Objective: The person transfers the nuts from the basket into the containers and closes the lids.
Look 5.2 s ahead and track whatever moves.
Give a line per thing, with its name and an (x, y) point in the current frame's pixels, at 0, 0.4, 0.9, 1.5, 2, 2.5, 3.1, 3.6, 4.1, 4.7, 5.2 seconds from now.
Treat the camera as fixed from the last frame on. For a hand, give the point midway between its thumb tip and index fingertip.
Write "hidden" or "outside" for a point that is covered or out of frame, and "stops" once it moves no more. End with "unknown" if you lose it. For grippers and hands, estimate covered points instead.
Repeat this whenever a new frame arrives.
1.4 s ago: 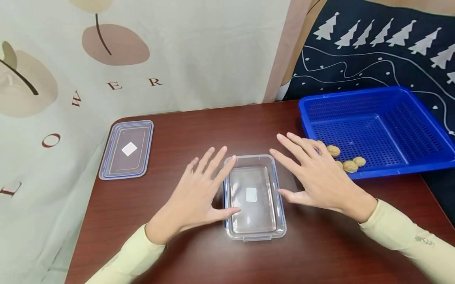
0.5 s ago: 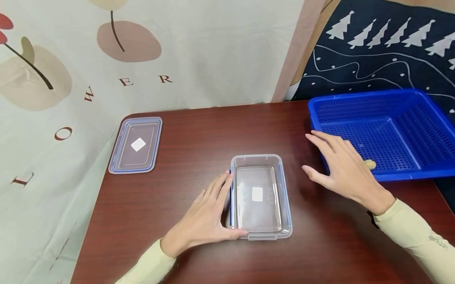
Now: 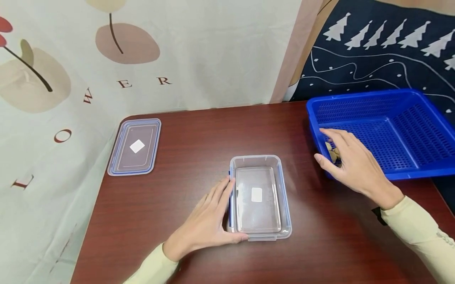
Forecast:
tan walnut: (337, 154) (337, 154) (337, 154) (337, 154) (343, 156) (346, 153) (351, 142) (333, 146) (320, 149) (292, 156) (276, 171)
right hand: (312, 144) (320, 141) (330, 139) (330, 148) (334, 156) (336, 152) (341, 142) (325, 147) (311, 148) (285, 157) (266, 173)

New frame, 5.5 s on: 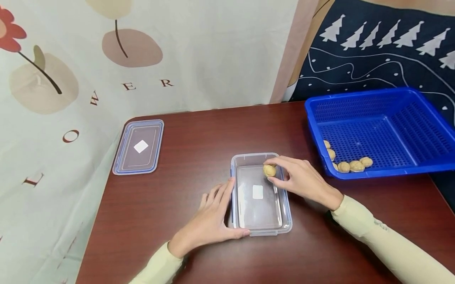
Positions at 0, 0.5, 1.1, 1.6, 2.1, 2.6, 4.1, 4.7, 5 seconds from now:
tan walnut: (269, 170) (266, 172) (260, 179) stops
right hand: (261, 173) (259, 174) (263, 171) (277, 166) (292, 159) (310, 151) (324, 152) (323, 154) (324, 149)

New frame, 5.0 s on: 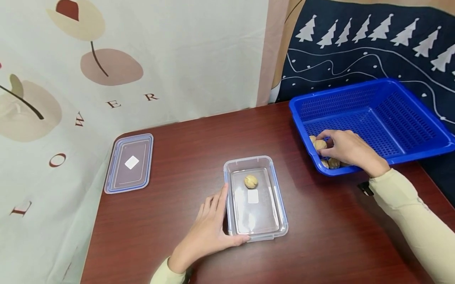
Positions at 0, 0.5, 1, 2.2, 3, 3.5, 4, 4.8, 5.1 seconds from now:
tan walnut: (320, 145) (323, 139) (324, 135) (300, 155) (281, 165) (264, 180) (261, 185) (261, 187) (263, 190)
right hand: (312, 146) (317, 139) (318, 136) (292, 156) (274, 168) (258, 182) (253, 185) (253, 187) (258, 179)

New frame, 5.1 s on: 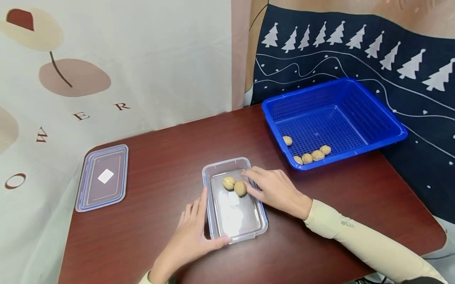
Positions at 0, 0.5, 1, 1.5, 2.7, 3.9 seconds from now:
right hand: (237, 180) (263, 153) (277, 138) (277, 135) (281, 145) (285, 135)

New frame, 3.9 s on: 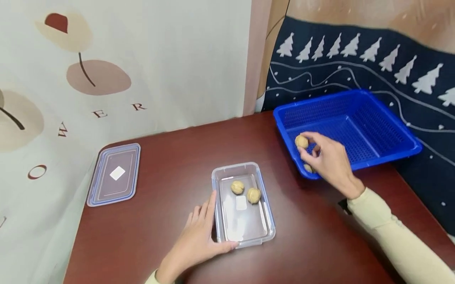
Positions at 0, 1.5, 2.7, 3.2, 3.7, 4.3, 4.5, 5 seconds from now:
tan walnut: (301, 142) (255, 171) (245, 180) stops
right hand: (296, 142) (248, 174) (240, 179) (241, 176) (256, 167) (276, 156) (283, 149) (295, 147)

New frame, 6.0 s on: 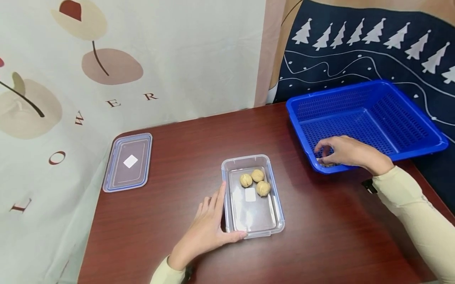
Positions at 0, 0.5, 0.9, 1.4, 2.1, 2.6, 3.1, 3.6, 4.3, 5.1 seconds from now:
tan walnut: (321, 162) (319, 160) (318, 157) (319, 147) (315, 137) (308, 139) (298, 147) (284, 157) (268, 173) (255, 186)
right hand: (312, 158) (310, 161) (312, 160) (310, 148) (309, 137) (302, 140) (292, 147) (279, 159) (262, 175) (248, 189)

